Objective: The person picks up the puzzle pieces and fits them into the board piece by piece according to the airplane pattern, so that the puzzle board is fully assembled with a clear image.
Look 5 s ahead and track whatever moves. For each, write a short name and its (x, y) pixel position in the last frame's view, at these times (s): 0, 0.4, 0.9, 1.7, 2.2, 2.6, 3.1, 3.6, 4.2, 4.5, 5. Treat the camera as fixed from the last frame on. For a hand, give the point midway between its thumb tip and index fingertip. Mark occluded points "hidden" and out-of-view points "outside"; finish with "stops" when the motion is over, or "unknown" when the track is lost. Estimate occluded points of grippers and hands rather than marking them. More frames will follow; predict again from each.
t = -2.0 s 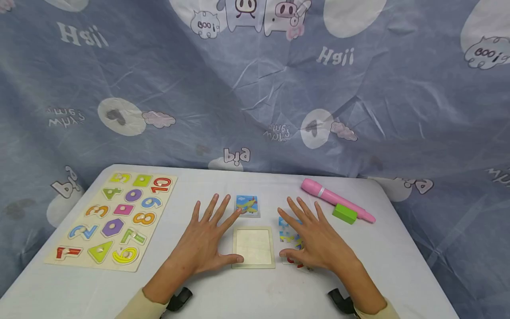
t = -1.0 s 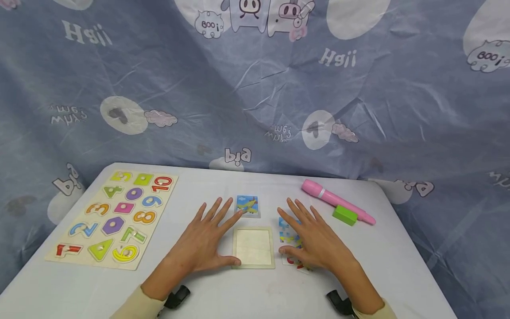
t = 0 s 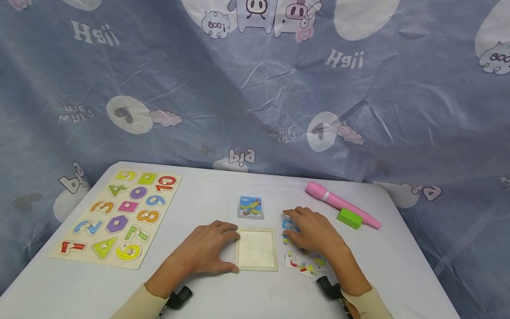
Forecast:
blue corner puzzle piece with cloud: (288, 223) (288, 224) (288, 224) (274, 225) (263, 229) (253, 235) (247, 236) stops
right hand: (290, 223) (292, 226) (291, 226) (278, 226) (267, 231) (257, 236) (252, 238) (249, 238) (251, 238) (257, 235) (269, 229)

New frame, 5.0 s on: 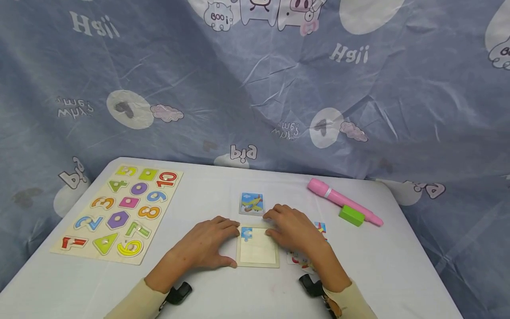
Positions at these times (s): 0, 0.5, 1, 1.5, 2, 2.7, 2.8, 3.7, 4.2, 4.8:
sky-blue edge puzzle piece: (304, 224) (304, 224) (304, 224) (304, 224) (304, 223) (304, 224) (303, 224) (281, 226) (273, 229) (260, 232)
right hand: (271, 226) (283, 226) (294, 226) (303, 224) (306, 225) (307, 226) (306, 225) (287, 228) (278, 231) (265, 234)

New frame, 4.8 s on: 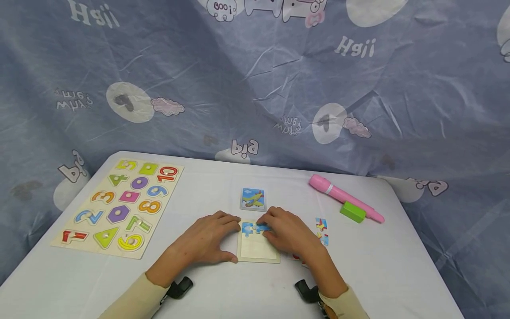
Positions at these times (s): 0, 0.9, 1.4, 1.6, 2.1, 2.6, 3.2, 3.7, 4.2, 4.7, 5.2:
right hand: (267, 230) (263, 231) (266, 231) (271, 228) (282, 224) (292, 224) (308, 220) (319, 221) (323, 225) (324, 225) (321, 220)

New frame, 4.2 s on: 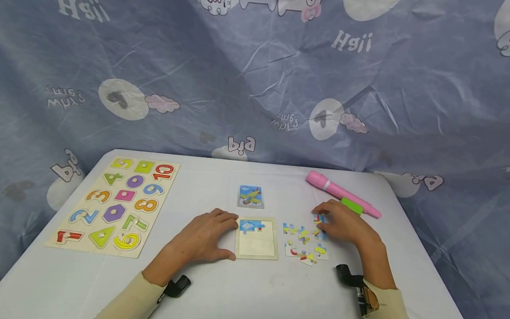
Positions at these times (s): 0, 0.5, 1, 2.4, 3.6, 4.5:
blue corner puzzle piece with red airplane tail: (320, 219) (319, 219) (314, 215) (281, 223) (269, 227) (267, 228)
right hand: (321, 221) (322, 221) (318, 216) (283, 226) (272, 230) (281, 232)

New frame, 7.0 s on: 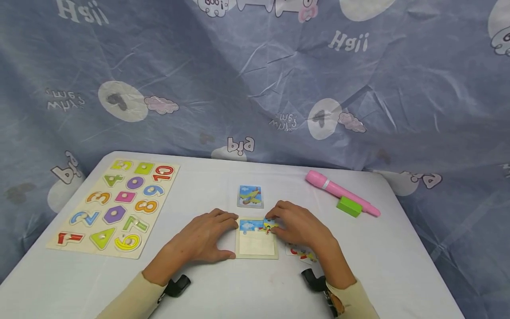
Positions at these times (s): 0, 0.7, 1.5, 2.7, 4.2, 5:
blue and yellow edge puzzle piece with wing tip: (270, 225) (255, 231) (247, 236) stops
right hand: (276, 226) (261, 231) (253, 237) (258, 236) (301, 234) (308, 237)

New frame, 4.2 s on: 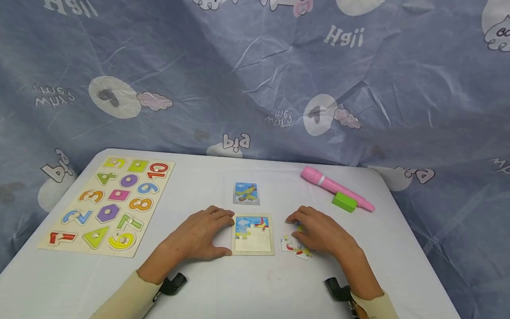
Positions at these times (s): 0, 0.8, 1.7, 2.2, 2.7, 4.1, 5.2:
puzzle piece with yellow airplane body: (300, 230) (302, 232) (292, 229) (284, 228) (275, 227) (253, 233) (252, 234)
right hand: (297, 230) (304, 233) (295, 232) (287, 232) (277, 231) (255, 238) (260, 236)

